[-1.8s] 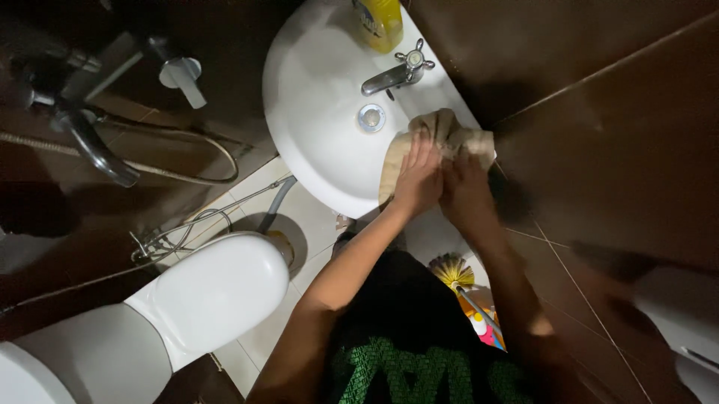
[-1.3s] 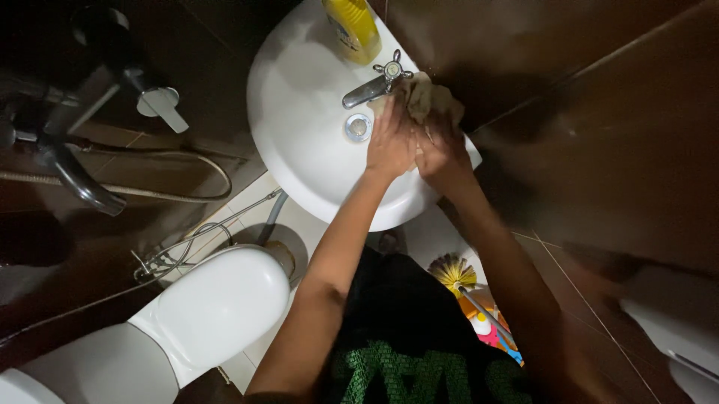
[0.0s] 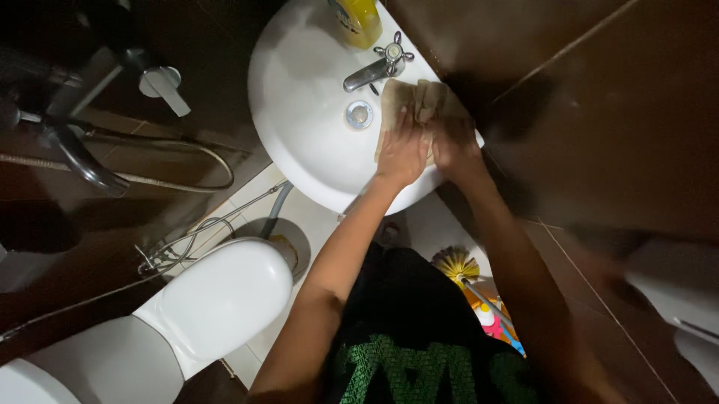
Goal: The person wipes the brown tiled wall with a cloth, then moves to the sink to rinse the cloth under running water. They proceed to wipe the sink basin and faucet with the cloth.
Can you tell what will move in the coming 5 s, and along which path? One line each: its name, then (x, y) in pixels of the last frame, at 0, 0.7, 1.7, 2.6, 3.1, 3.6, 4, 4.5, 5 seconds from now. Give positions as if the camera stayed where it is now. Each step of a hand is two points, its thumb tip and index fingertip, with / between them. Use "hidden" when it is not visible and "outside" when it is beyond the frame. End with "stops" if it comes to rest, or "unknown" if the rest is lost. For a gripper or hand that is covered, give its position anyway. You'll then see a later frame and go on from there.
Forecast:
beige cloth: (420, 112) (431, 150) (331, 182) (278, 131) (287, 136) (283, 105) (312, 133) (322, 127) (319, 82)
left hand: (428, 143)/(422, 121) (434, 178)/(432, 156) (337, 209)/(334, 195) (288, 141)/(264, 111) (297, 148)/(284, 123) (283, 110)/(275, 83) (333, 162)/(324, 135) (323, 133)/(316, 111) (320, 81)/(320, 61)
right hand: (430, 131)/(430, 126) (433, 170)/(445, 131) (341, 210)/(339, 173) (291, 174)/(291, 155) (308, 188)/(300, 173) (278, 173)/(293, 144) (327, 179)/(345, 179) (327, 170)/(335, 171) (313, 140)/(313, 125)

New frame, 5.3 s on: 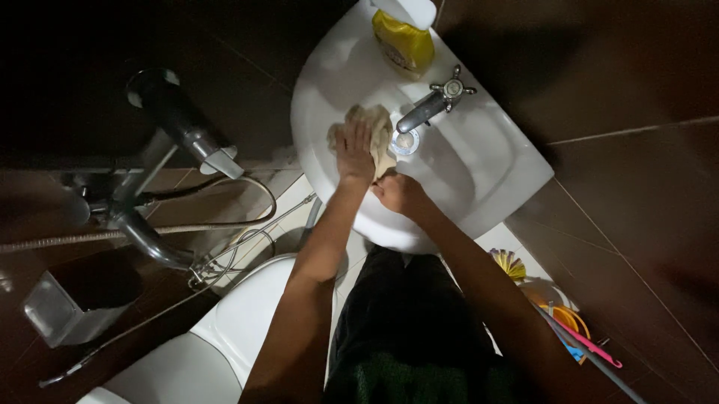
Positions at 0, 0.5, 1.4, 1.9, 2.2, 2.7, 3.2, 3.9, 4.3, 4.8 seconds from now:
beige cloth: (367, 137) (410, 187) (388, 185) (371, 158) (373, 162) (406, 197) (386, 199) (390, 213) (384, 217) (415, 226)
left hand: (370, 152)/(368, 126) (438, 205)/(425, 180) (380, 191)/(373, 174) (378, 166)/(368, 143) (382, 176)/(375, 150) (424, 203)/(414, 198) (413, 220)/(394, 192) (393, 218)/(385, 222) (409, 228)/(398, 216) (438, 234)/(431, 234)
right hand: (371, 189)/(381, 187) (440, 209)/(456, 212) (406, 216)/(401, 208) (387, 201)/(382, 192) (396, 200)/(398, 201) (426, 226)/(434, 223) (433, 221)/(436, 225) (415, 241)/(412, 233) (424, 237)/(425, 225) (443, 256)/(448, 260)

